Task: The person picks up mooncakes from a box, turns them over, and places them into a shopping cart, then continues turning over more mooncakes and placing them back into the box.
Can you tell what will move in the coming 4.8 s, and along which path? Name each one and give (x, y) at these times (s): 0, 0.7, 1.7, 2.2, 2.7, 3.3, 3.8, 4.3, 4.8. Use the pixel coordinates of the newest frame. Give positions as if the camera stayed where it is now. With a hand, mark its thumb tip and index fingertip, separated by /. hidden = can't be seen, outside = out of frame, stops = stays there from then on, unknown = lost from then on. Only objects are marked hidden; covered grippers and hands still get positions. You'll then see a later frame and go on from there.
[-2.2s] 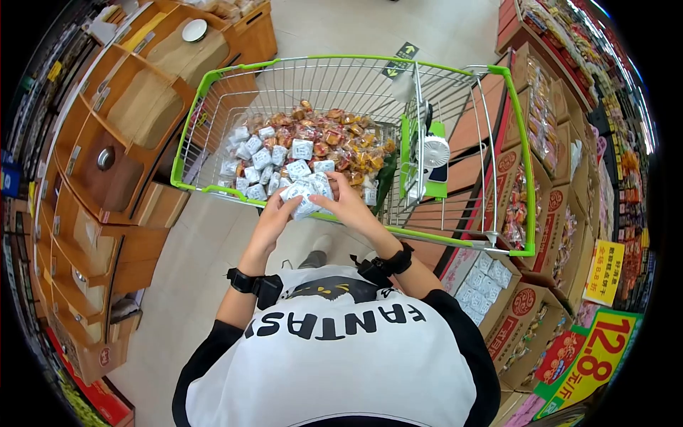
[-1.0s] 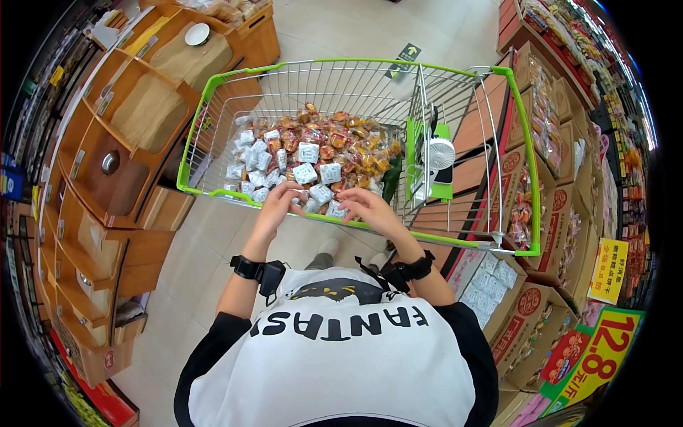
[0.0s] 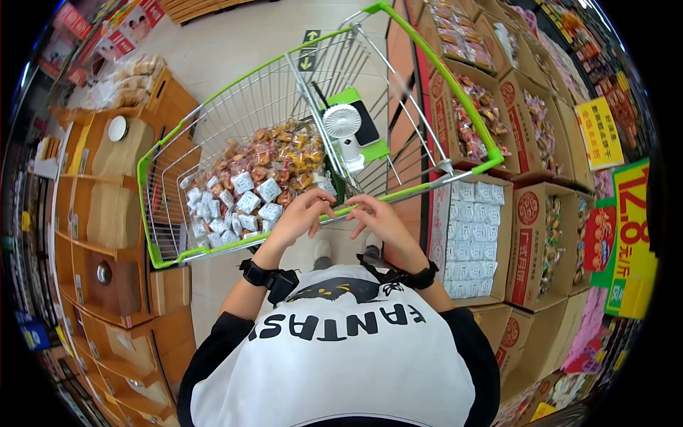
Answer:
white wrapped mooncake: hidden (498, 195) (498, 195) (498, 195) (499, 195) (499, 194) (494, 195) (502, 187) (461, 188)
white wrapped mooncake: hidden hidden hidden hidden hidden hidden (477, 196) (487, 215) (456, 233)
left hand: (324, 202)/(333, 199) (413, 193)/(419, 194) (445, 205)/(450, 207) (448, 204)/(452, 206) (447, 204)/(451, 206) (436, 202)/(441, 204) (437, 203)/(441, 205) (445, 205)/(448, 208) (458, 188)/(456, 179)
right hand: (355, 211)/(348, 202) (463, 209)/(456, 200) (495, 202)/(490, 200) (497, 194)/(491, 195) (496, 190)/(493, 206) (499, 188)/(495, 201) (496, 193)/(490, 203) (507, 196)/(496, 190) (467, 194)/(457, 193)

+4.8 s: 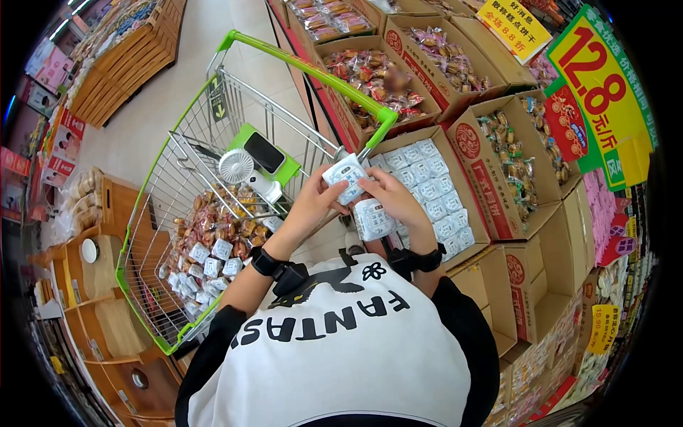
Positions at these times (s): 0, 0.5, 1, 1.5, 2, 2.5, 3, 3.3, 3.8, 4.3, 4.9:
white wrapped mooncake: (346, 177) (306, 184) (298, 194) (303, 204) (291, 211) (218, 247) hidden hidden hidden hidden hidden
white wrapped mooncake: (372, 219) (362, 202) (342, 203) (324, 215) (303, 222) (228, 257) (198, 289) (196, 301) (154, 300) hidden hidden
left hand: (345, 178)/(345, 167) (305, 185)/(304, 172) (298, 195)/(297, 182) (306, 215)/(308, 193) (296, 232)/(294, 202) (232, 268)/(222, 238) (200, 301)/(192, 289) (194, 311)/(195, 301) (161, 316)/(159, 311) (198, 307)/(199, 299) (212, 276)/(216, 268)
right hand: (361, 177)/(356, 179) (361, 166)/(351, 186) (345, 192)/(333, 182) (331, 227)/(326, 187) (313, 233)/(303, 199) (241, 264)/(224, 229) (201, 290)/(193, 268) (196, 298)/(195, 281) (164, 299)/(156, 279) (201, 290)/(198, 284) (236, 264)/(232, 261)

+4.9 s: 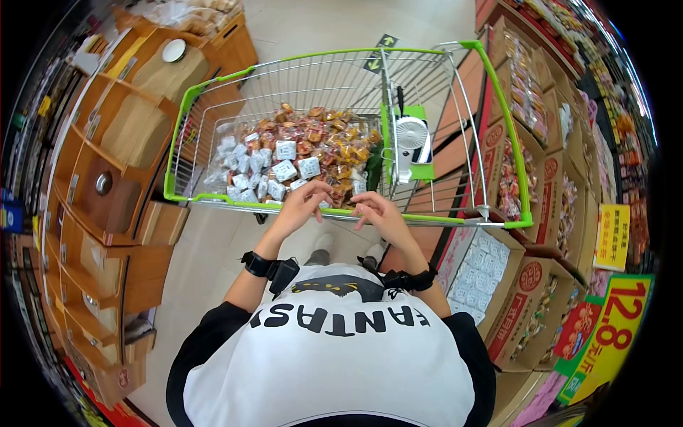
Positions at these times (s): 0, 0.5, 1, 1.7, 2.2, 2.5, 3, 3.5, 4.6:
left hand: (323, 191)/(331, 188) (408, 218)/(414, 217) (460, 268)/(464, 271) (460, 282)/(462, 286) stops
right hand: (360, 206)/(354, 198) (417, 230)/(415, 220) (461, 286)/(461, 279) (450, 315)/(457, 307) (439, 306)/(446, 298) (442, 301)/(449, 299) (445, 297)/(451, 300) (447, 304)/(450, 305) (446, 305)/(451, 307)

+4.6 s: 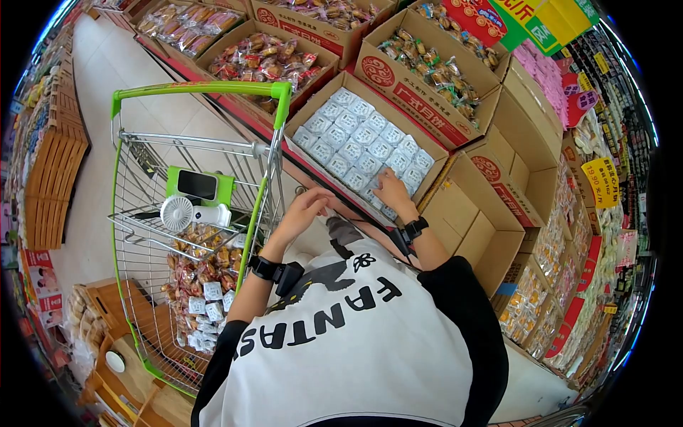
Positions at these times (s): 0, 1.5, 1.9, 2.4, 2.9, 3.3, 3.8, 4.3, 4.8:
white wrapped mooncake: hidden (328, 184) (320, 187) (310, 187) (295, 182) (258, 204) (204, 258) hidden hidden
white wrapped mooncake: hidden (376, 167) (381, 192) (363, 175) (328, 193) (280, 210) (222, 261) (203, 319) (213, 343)
left hand: (325, 198)/(334, 194) (325, 190)/(327, 179) (315, 186)/(325, 182) (303, 184)/(316, 181) (289, 192)/(298, 177) (266, 225)/(255, 197) (234, 280)/(199, 253) (209, 327)/(204, 316) (214, 352)/(221, 344)
right hand: (375, 189)/(380, 182) (373, 173)/(376, 161) (377, 184)/(383, 174) (365, 177)/(360, 154) (332, 206)/(324, 179) (289, 224)/(281, 187) (232, 270)/(213, 236) (202, 321)/(194, 305) (209, 342)/(204, 328)

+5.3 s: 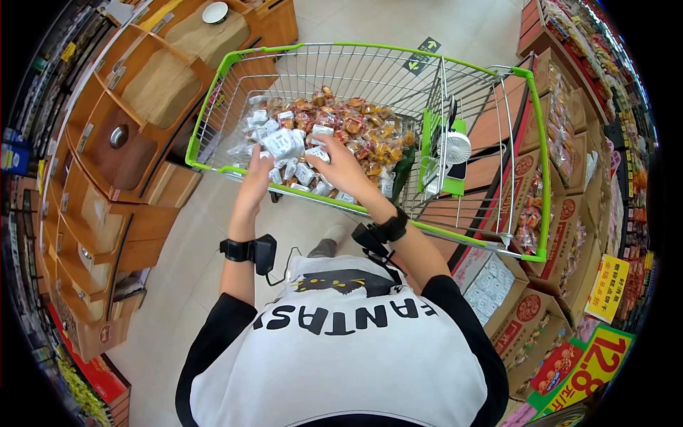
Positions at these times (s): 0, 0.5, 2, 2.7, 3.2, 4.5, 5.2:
left hand: (268, 154)/(267, 146) (323, 187)/(330, 184) (471, 285)/(471, 289) (444, 301)/(440, 301) (442, 300)/(441, 310) (448, 300)/(448, 304) (449, 296)/(449, 300)
right hand: (309, 155)/(314, 137) (358, 188)/(355, 182) (482, 311)/(483, 305) (443, 328)/(444, 325) (433, 325)/(436, 327) (428, 335)/(437, 326) (435, 333)/(443, 332)

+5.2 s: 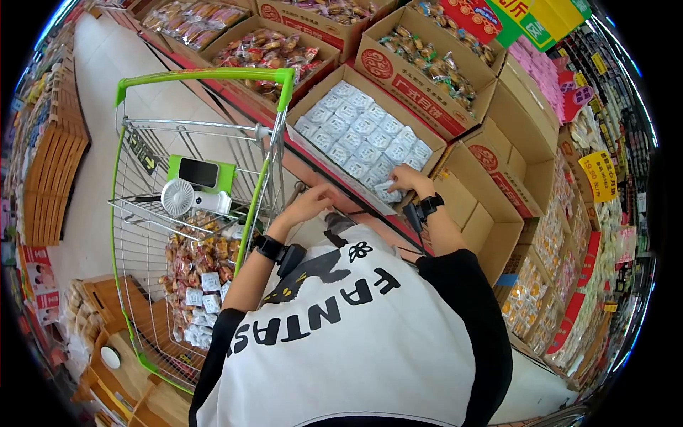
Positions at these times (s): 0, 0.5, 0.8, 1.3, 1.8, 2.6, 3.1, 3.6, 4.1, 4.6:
white wrapped mooncake: (386, 191) (367, 169) (343, 179) (313, 166) (316, 181) (288, 185) (238, 208) (197, 278) (203, 323) (192, 352)
white wrapped mooncake: hidden (375, 161) (362, 168) (359, 169) (330, 193) (308, 186) hidden hidden hidden (189, 344)
left hand: (331, 198)/(336, 197) (339, 184)/(338, 166) (346, 191)/(346, 171) (313, 168)/(313, 156) (311, 168)/(324, 165) (293, 193)/(290, 166) (232, 216)/(229, 187) (190, 291)/(188, 265) (199, 335)/(200, 326) (195, 361)/(197, 349)
right hand: (390, 190)/(392, 178) (378, 171)/(378, 156) (358, 180)/(352, 163) (365, 179)/(347, 153) (329, 192)/(313, 176) (285, 178)/(279, 163) (244, 188)/(230, 164) (202, 277)/(186, 252) (197, 319)/(194, 304) (191, 342)/(183, 332)

